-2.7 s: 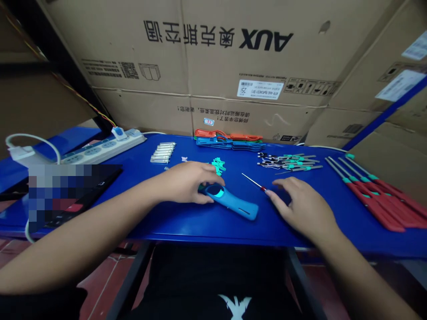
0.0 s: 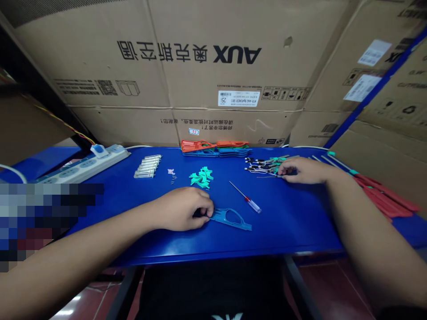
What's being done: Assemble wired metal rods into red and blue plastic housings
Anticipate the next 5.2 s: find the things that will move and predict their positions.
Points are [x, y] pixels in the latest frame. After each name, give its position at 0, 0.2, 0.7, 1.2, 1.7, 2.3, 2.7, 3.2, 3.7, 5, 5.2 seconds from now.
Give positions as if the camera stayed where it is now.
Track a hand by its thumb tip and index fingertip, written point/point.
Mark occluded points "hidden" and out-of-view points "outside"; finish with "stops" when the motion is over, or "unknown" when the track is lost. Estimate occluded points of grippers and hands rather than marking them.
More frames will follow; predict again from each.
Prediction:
blue plastic housing half: [229, 219] [229, 218] [224, 209] [215, 208] [215, 208] [212, 209] [210, 211] [209, 211] [219, 210] stops
wired metal rod with green collar: hidden [284, 160] [285, 148] [237, 190] [234, 214] [234, 211] [237, 217] [236, 218] [249, 216] stops
left hand: [205, 219]/[211, 221] [204, 219]/[211, 220] [205, 216]/[207, 217] [205, 203]/[210, 196] [212, 207]/[218, 204] [210, 203]/[212, 201] [208, 207]/[212, 206] [209, 205]/[213, 206] [213, 206]/[218, 205] [215, 206]/[224, 211] [214, 206]/[224, 213]
right hand: [284, 176]/[280, 175] [281, 163]/[278, 161] [279, 153]/[278, 151] [235, 197]/[236, 193] [232, 228]/[232, 218] [227, 200]/[216, 198] [225, 206]/[215, 207] [224, 207]/[216, 210] [248, 221]/[247, 214] [241, 222]/[242, 223] [238, 219]/[241, 217]

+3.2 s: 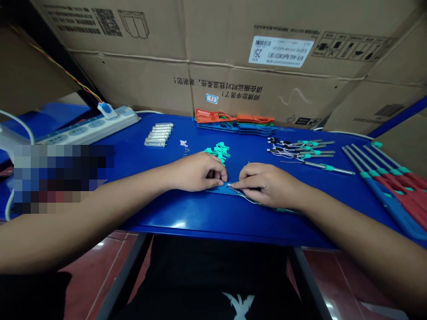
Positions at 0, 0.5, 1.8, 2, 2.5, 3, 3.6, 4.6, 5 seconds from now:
blue plastic housing half: [223, 190] [235, 190] stops
wired metal rod with green collar: [254, 201] [269, 201] [270, 199] [268, 199] [262, 196] [261, 197] [260, 198] [248, 193] [255, 194]
left hand: [223, 184]/[227, 184] [229, 185]/[234, 184] [230, 186]/[240, 192] stops
right hand: [241, 188]/[230, 190] [268, 206]/[266, 199] [260, 207]/[260, 207] [255, 202]/[258, 201] [256, 197]/[247, 198] [255, 198]/[248, 199] [251, 199]/[247, 199] [251, 196]/[251, 200] [253, 195]/[246, 198]

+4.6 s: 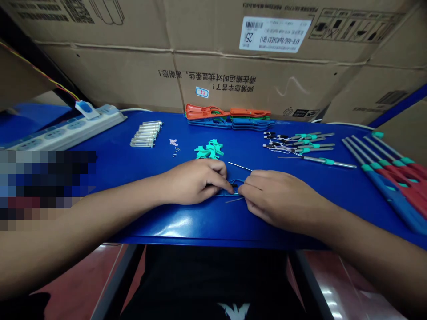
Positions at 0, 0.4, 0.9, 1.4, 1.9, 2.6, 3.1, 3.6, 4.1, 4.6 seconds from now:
blue plastic housing half: [229, 191] [229, 191] [230, 193] [232, 192] [233, 190] [236, 189] [234, 190] [230, 188] [224, 187] [219, 185]
wired metal rod with green collar: [243, 195] [251, 195] [251, 196] [264, 194] [267, 192] [271, 193] [270, 192] [258, 194] [262, 192] [262, 191]
left hand: [220, 186]/[234, 195] [219, 187]/[234, 197] [221, 188]/[233, 197] [222, 189]/[233, 197] [221, 188]/[246, 192] [219, 188]/[251, 196] [225, 186]/[242, 190] [222, 185]/[232, 191] [212, 184]/[227, 190] [192, 157]/[202, 146]
right hand: [247, 197]/[246, 201] [249, 197]/[241, 200] [251, 197]/[248, 201] [259, 204]/[249, 195] [266, 191]/[255, 193] [265, 193]/[256, 195] [265, 193]/[251, 189] [259, 191]/[252, 197] [251, 182]/[245, 178] [256, 157]/[251, 155]

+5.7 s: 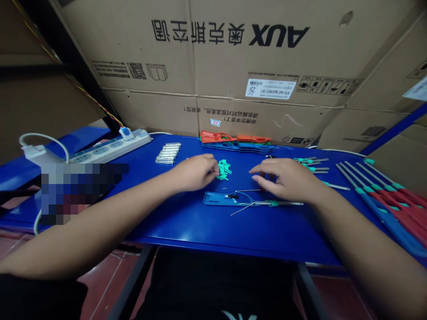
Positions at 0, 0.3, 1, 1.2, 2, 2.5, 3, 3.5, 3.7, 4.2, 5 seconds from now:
blue plastic housing half: [228, 199] [228, 199] [228, 199] [228, 199] [228, 199] [228, 199] [228, 199] [228, 199] [228, 199] [215, 203] [215, 203]
wired metal rod with green collar: [266, 203] [266, 203] [266, 203] [266, 203] [266, 203] [266, 203] [266, 203] [266, 203] [266, 203] [239, 203] [236, 203]
green plastic trigger: hidden hidden hidden [214, 174] [207, 170] [216, 170] [231, 179] [234, 175] [230, 182] [231, 198] [227, 199]
left hand: [214, 173]/[215, 176] [223, 187]/[227, 189] [214, 193]/[212, 195] [199, 186]/[200, 190] [202, 170]/[201, 165] [220, 169]/[218, 169] [228, 176]/[231, 171] [235, 178]/[228, 183] [231, 191]/[226, 190] [219, 199]/[216, 199] [220, 200]/[215, 200]
right hand: [256, 178]/[250, 176] [257, 179]/[251, 177] [254, 185]/[248, 182] [255, 185]/[248, 182] [257, 188]/[250, 186] [243, 180]/[238, 175] [239, 180]/[236, 185] [240, 181]/[234, 175] [242, 186]/[238, 188] [243, 201]/[243, 205] [240, 202]/[240, 209]

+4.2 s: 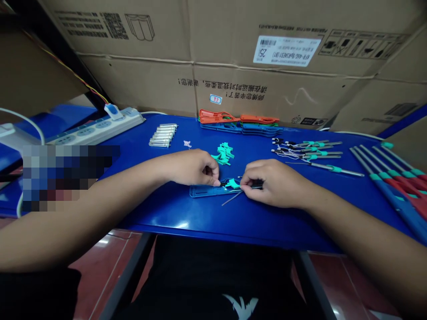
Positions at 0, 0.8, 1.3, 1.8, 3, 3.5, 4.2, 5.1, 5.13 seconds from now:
left hand: [220, 185]/[215, 185] [220, 186]/[214, 186] [220, 185]/[215, 184] [219, 186]/[217, 185] [216, 185]/[221, 189] [218, 195]/[226, 188] [218, 194]/[226, 185] stops
right hand: [246, 187]/[245, 192] [242, 189]/[242, 196] [243, 188]/[243, 195] [238, 191]/[238, 199] [232, 190]/[234, 193] [233, 190]/[233, 198] [237, 191]/[238, 196] stops

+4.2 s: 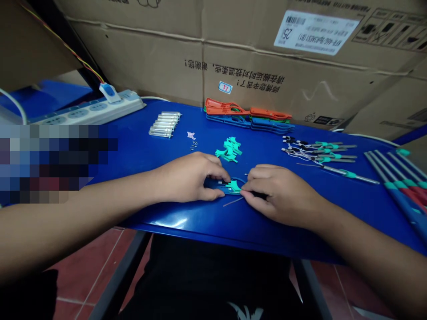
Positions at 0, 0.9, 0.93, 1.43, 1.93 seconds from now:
right hand: [244, 192]/[244, 197] [245, 194]/[245, 198] [245, 194]/[245, 198] [234, 184]/[242, 192] [232, 181]/[238, 190]

